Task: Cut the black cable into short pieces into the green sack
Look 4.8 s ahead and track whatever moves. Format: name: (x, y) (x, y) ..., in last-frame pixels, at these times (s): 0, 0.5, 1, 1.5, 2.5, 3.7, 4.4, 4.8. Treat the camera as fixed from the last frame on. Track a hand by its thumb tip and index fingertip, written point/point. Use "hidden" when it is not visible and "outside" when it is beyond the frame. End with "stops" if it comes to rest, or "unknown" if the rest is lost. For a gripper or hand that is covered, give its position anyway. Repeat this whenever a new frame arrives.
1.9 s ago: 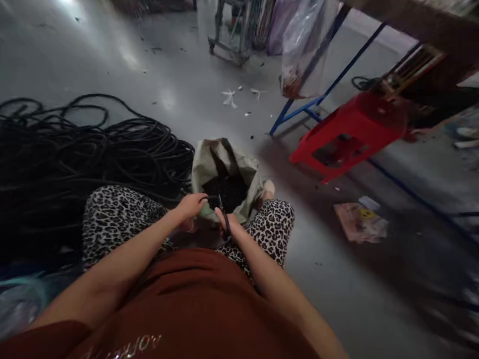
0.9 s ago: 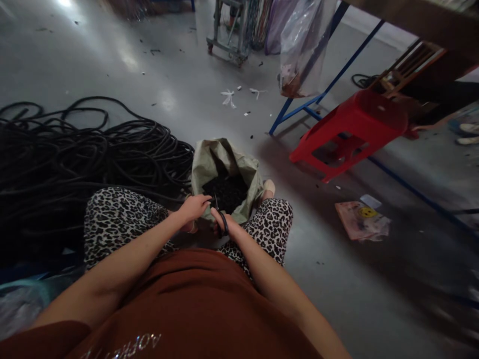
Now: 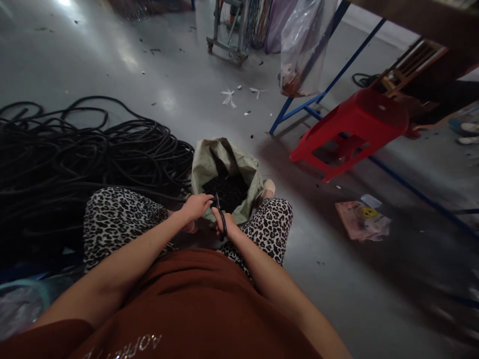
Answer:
black-handled scissors: (222, 216) (222, 217) (225, 215) (237, 202) (229, 150) (298, 161) (240, 189) (220, 208)
long black cable: (213, 200) (213, 201) (210, 197) (214, 144) (189, 138) (131, 123) (189, 190) (236, 182)
left hand: (211, 202)/(214, 199) (210, 202)/(214, 199) (206, 199)/(210, 195) (210, 151)/(215, 143) (175, 160)/(174, 146) outside (180, 136)/(178, 130) (236, 188)/(240, 181)
right hand: (213, 208)/(213, 225) (213, 210)/(215, 225) (216, 208)/(217, 221) (224, 197)/(225, 203) (223, 125)/(222, 134) (299, 143)/(298, 143) (237, 178)/(235, 181) (218, 185)/(215, 190)

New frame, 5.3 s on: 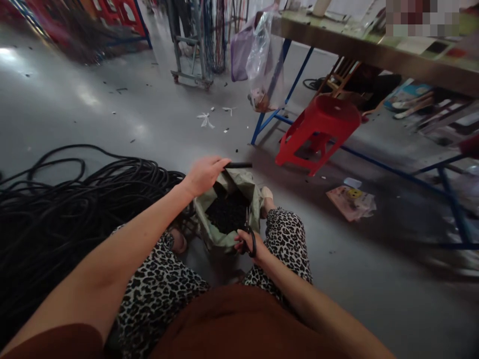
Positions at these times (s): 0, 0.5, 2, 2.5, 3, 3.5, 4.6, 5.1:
black-handled scissors: (250, 237) (255, 244) (243, 244) (242, 244) (241, 244) (240, 243) stops
long black cable: (234, 166) (237, 211) (228, 225) stops
left hand: (223, 176)/(226, 170) (235, 218)/(239, 212) (226, 229)/(228, 225) (226, 232)/(229, 227) (225, 234)/(230, 227) (226, 234)/(231, 228) (219, 234)/(226, 228) (219, 233)/(224, 227)
right hand: (237, 229)/(239, 234) (246, 236)/(247, 243) (233, 241)/(235, 250) (232, 241)/(235, 250) (230, 241)/(234, 250) (231, 237)/(235, 252) (230, 237)/(233, 249) (230, 237)/(231, 247)

